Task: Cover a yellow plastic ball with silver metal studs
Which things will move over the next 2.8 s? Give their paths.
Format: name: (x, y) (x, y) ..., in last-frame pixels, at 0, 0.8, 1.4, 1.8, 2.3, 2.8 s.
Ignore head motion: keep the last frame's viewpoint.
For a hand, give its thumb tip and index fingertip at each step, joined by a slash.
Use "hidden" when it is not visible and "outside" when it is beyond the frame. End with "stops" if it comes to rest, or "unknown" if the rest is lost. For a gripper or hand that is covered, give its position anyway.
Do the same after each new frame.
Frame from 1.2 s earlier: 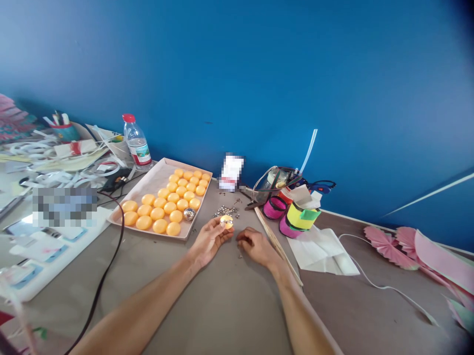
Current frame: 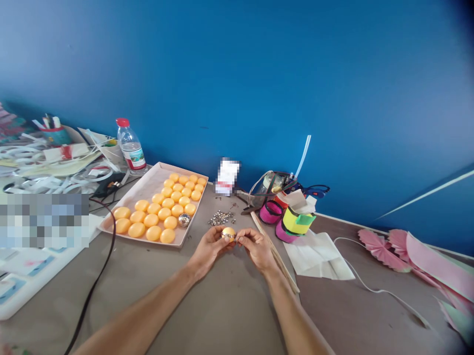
left hand: (230, 237)/(228, 230) (232, 240)/(230, 225) (230, 238)/(230, 225) (229, 238)/(229, 226) (230, 239)/(231, 228) (223, 229)/(225, 226)
right hand: (239, 237)/(239, 238) (239, 238)/(239, 237) (236, 239)/(237, 238) (235, 240)/(236, 240) (237, 236)/(239, 238) (235, 240)/(233, 221)

